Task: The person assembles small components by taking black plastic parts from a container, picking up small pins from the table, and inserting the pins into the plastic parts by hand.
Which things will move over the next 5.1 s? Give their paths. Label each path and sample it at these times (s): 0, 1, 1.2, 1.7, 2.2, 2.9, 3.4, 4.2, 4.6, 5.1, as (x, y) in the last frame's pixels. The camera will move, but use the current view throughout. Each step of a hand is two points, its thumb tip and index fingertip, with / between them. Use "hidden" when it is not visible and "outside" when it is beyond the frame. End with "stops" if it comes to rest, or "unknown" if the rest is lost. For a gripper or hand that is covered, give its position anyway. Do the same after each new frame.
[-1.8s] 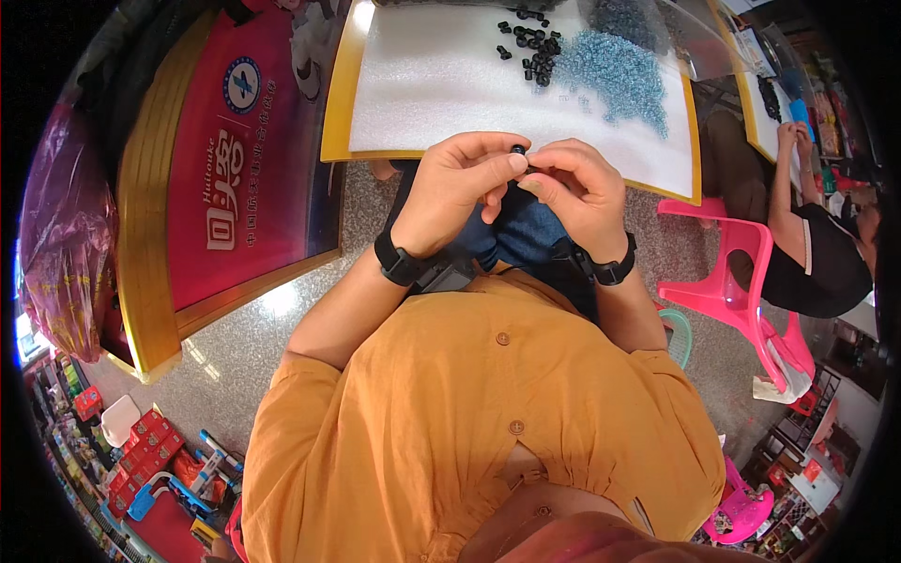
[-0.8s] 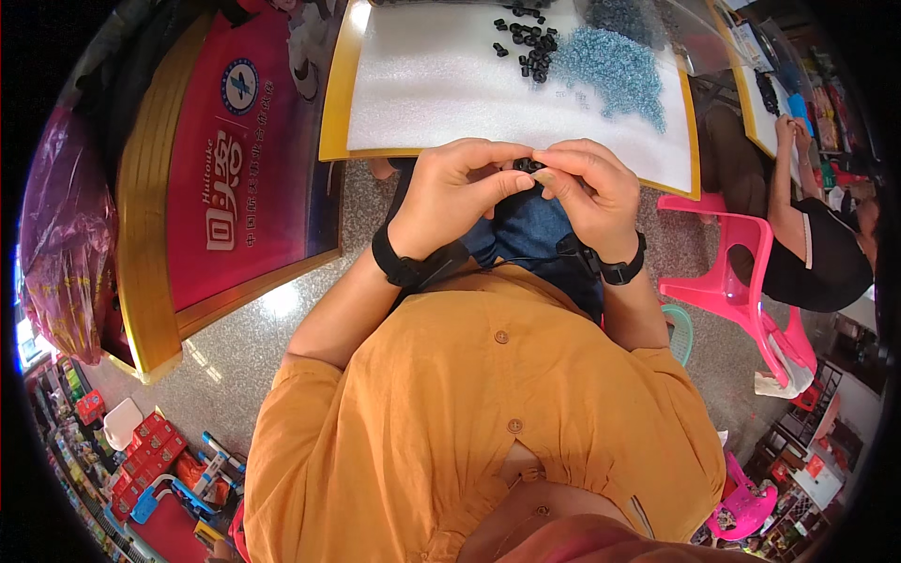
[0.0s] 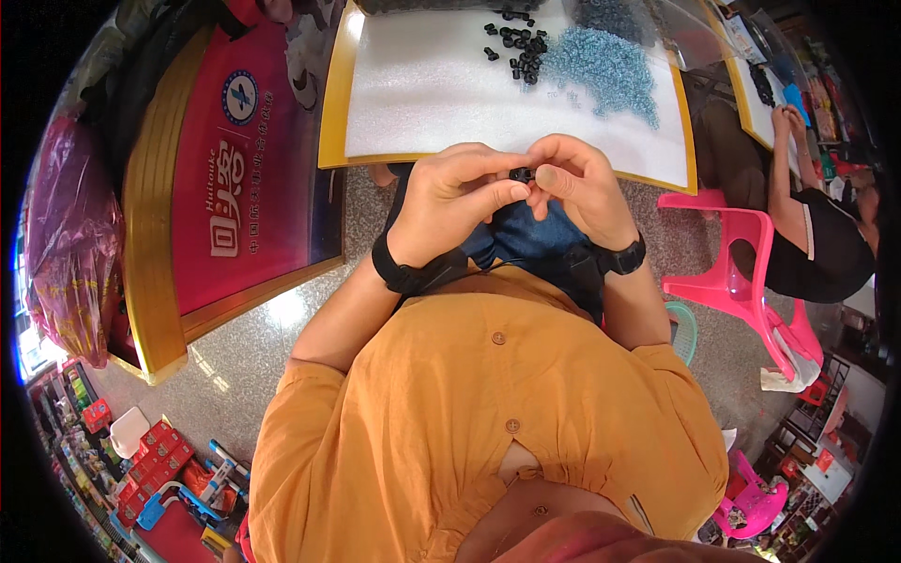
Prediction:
left hand: (519, 190)/(526, 162) (516, 189)/(526, 159) (508, 190)/(517, 157) (510, 177)/(512, 151) (511, 184)/(512, 166) (509, 176)/(510, 162) (499, 162)/(513, 174) (505, 157)/(515, 155) (507, 168)/(513, 143) (512, 170)/(519, 145)
right hand: (539, 169)/(519, 157) (534, 161)/(498, 165) (519, 167)/(492, 172) (586, 44)/(585, 34) outside (519, 36)/(514, 31) (513, 158)/(490, 150) (522, 160)/(512, 144) (555, 95)/(550, 89) (555, 110)/(552, 104)

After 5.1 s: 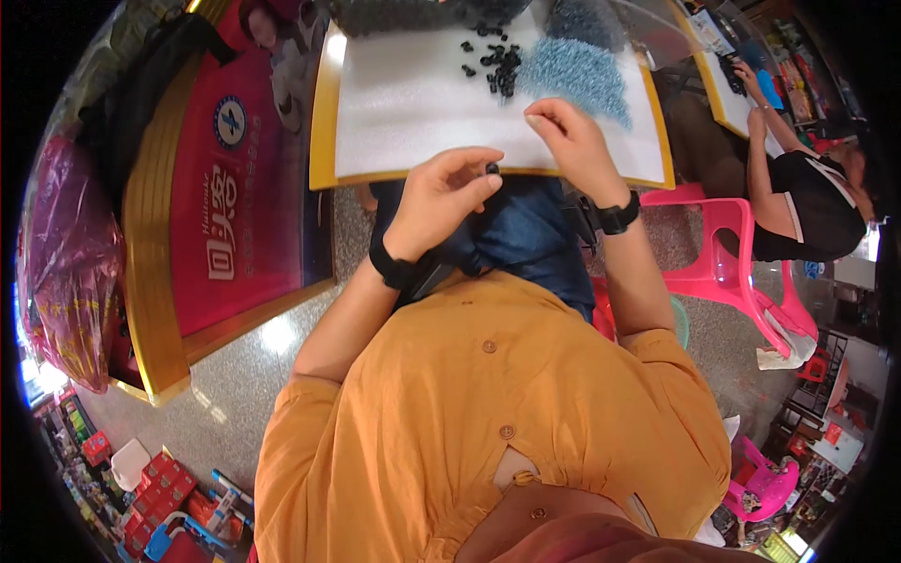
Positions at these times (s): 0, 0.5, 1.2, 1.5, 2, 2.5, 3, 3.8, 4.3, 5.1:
black plastic socket part: (493, 169) (498, 178) (498, 177) (484, 164) (478, 158) (488, 166) (497, 176) (495, 178) stops
black plastic insert part: hidden hidden hidden hidden hidden (502, 162) (512, 173) (505, 176) (507, 186) hidden
left hand: (495, 182)/(500, 158) (502, 189)/(507, 176) (494, 181)/(505, 170) (483, 170)/(489, 159) (480, 167)/(486, 152) (495, 180)/(494, 155) (501, 190)/(500, 163) (496, 191)/(500, 165) stops
right hand: (532, 122)/(528, 116) (509, 177)/(503, 169) (506, 181)/(498, 164) (488, 82)/(486, 82) (482, 61)/(480, 61) (511, 163)/(501, 151) (516, 185)/(510, 165) (509, 185)/(506, 167) (519, 174)/(490, 178) (514, 180)/(482, 179)

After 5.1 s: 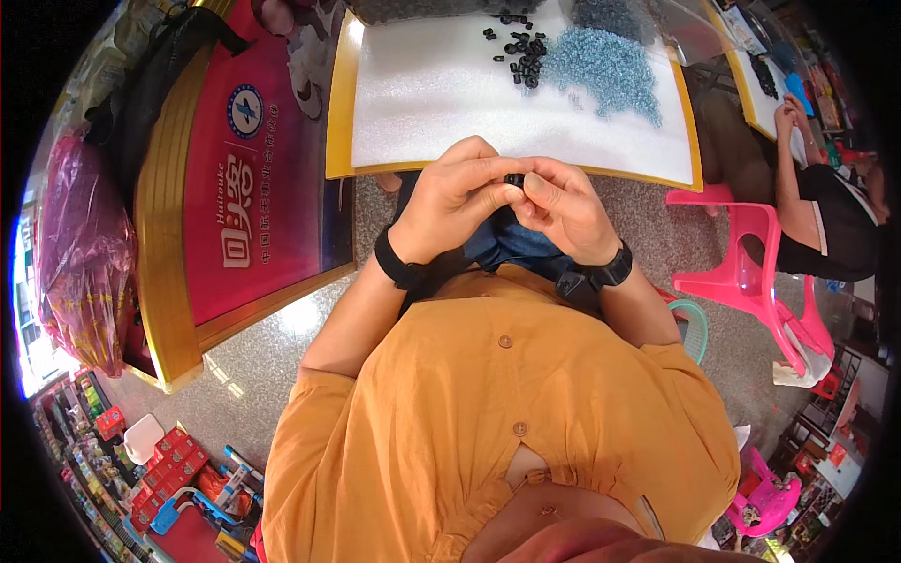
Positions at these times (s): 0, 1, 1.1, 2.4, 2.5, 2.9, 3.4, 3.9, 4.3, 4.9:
black plastic socket part: (514, 180) (518, 158) (524, 150) hidden hidden hidden hidden hidden hidden hidden
black plastic socket part: hidden hidden hidden hidden hidden hidden (521, 82) (506, 145) (506, 154) (509, 167)
left hand: (517, 194)/(528, 162) (510, 170)/(515, 140) (506, 168)/(510, 139) (511, 170)/(514, 162) (508, 168)/(511, 161) (508, 171)/(511, 165) (496, 147)/(506, 144) (496, 148)/(506, 142) (509, 166)/(509, 143) (512, 180)/(513, 153)
right hand: (535, 176)/(502, 173) (535, 151)/(511, 152) (539, 145)/(516, 145) (534, 28)/(518, 22) (535, 30)/(512, 23) (533, 30)/(510, 25) (522, 97)/(512, 75) (512, 164)/(499, 135) (520, 153)/(506, 152) (526, 156)/(500, 160)

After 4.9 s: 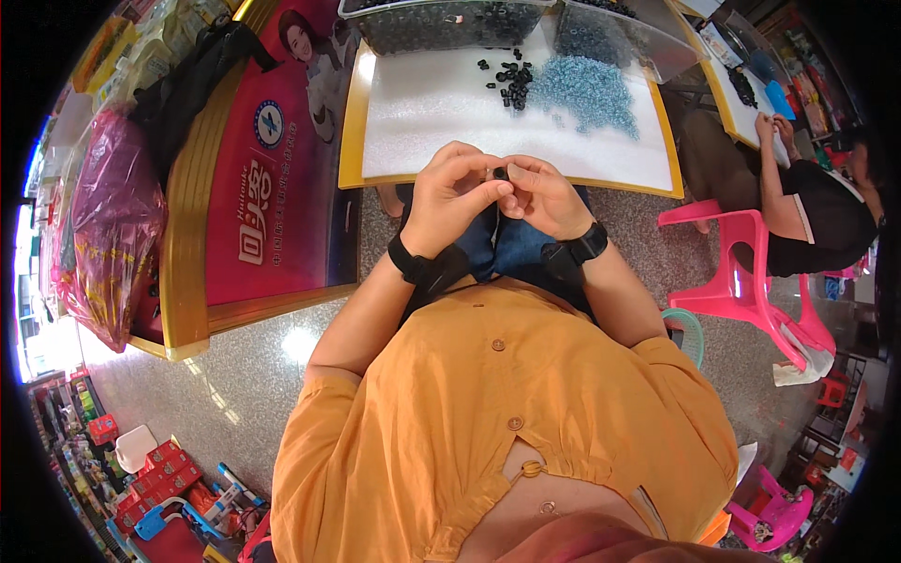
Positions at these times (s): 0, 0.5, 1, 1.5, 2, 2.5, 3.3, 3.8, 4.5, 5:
black plastic socket part: (500, 175) (500, 161) (504, 162) (507, 159) (512, 176) (518, 180) (505, 188) (498, 195) (465, 173) (472, 171)
left hand: (502, 187)/(503, 162) (500, 175)/(501, 149) (506, 174)/(505, 154) (507, 170)/(511, 151) (512, 184)/(520, 167) (517, 188)/(526, 173) (498, 184)/(509, 176) (498, 199)/(504, 188) (466, 184)/(468, 162) (472, 183)/(475, 164)
right hand: (514, 165)/(492, 170) (520, 152)/(501, 158) (564, 119)/(566, 117) (530, 154)/(527, 146) (526, 174)/(522, 164) (530, 181)/(527, 171) (514, 197)/(508, 173) (504, 203)/(501, 182) (540, 68)/(536, 66) (538, 68)/(542, 67)

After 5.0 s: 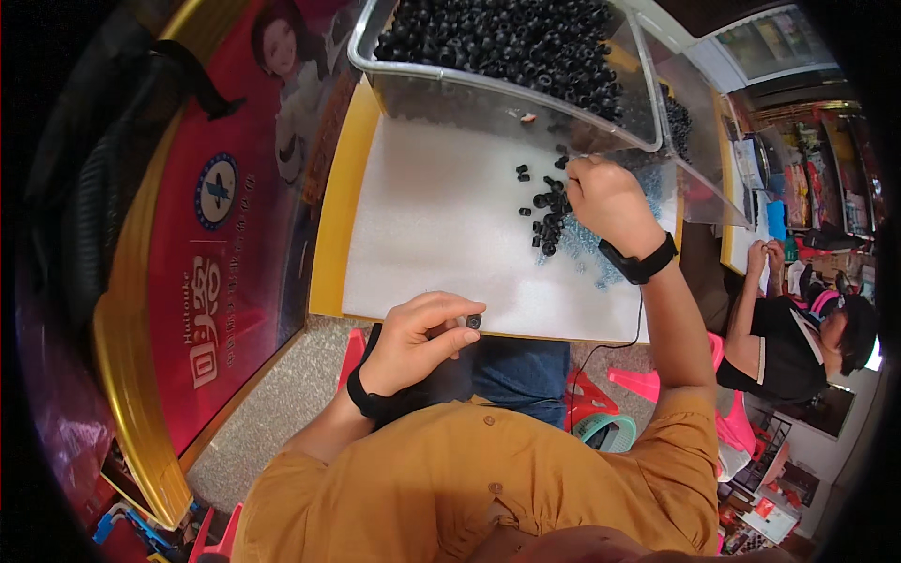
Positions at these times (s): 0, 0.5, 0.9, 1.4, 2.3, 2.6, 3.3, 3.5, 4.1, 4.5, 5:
black plastic socket part: (473, 321) (462, 302) (493, 334) (509, 354) (515, 362) (516, 362) (515, 376) (516, 378) (514, 369) (503, 346) hidden
black plastic insert part: hidden (577, 270) (590, 335) (552, 351) (531, 365) (527, 363) (522, 377) hidden hidden hidden hidden
left hand: (471, 335)/(479, 312) (462, 314)/(467, 289) (494, 352)/(498, 315) (509, 371)/(520, 341) (512, 376)/(524, 351) (512, 374)/(523, 349) (515, 387)/(538, 369) (515, 390)/(536, 368) (519, 386)/(528, 359) (511, 362)/(514, 338) (513, 354)/(513, 335)
right hand: (578, 181)/(582, 180) (588, 270)/(575, 257) (605, 337)/(588, 320) (561, 356)/(550, 335) (526, 371)/(531, 355) (530, 368)/(531, 354) (531, 375)/(499, 360) (538, 376)/(494, 367) (537, 361)/(491, 355) (521, 338)/(504, 336) (521, 345)/(515, 332)

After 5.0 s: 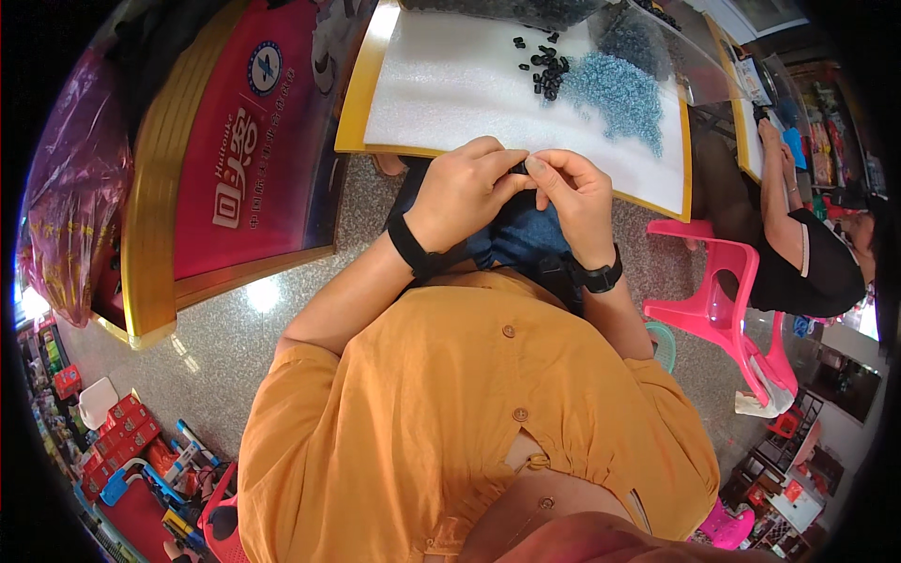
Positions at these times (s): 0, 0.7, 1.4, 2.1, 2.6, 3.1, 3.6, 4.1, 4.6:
handful of black plastic parts: hidden hidden hidden hidden outside (541, 8) (507, 45) stops
left hand: (526, 177)/(524, 154) (524, 183)/(519, 135) (514, 180)/(511, 157) (510, 178)/(513, 158) (506, 177)/(509, 161) (514, 131)/(490, 81) (520, 107)/(477, 53) (509, 112)/(480, 62) (517, 118)/(500, 71)
right hand: (532, 163)/(527, 159) (618, 80)/(613, 75) outside outside outside (530, 24)/(524, 18) (507, 57)/(498, 42) outside outside

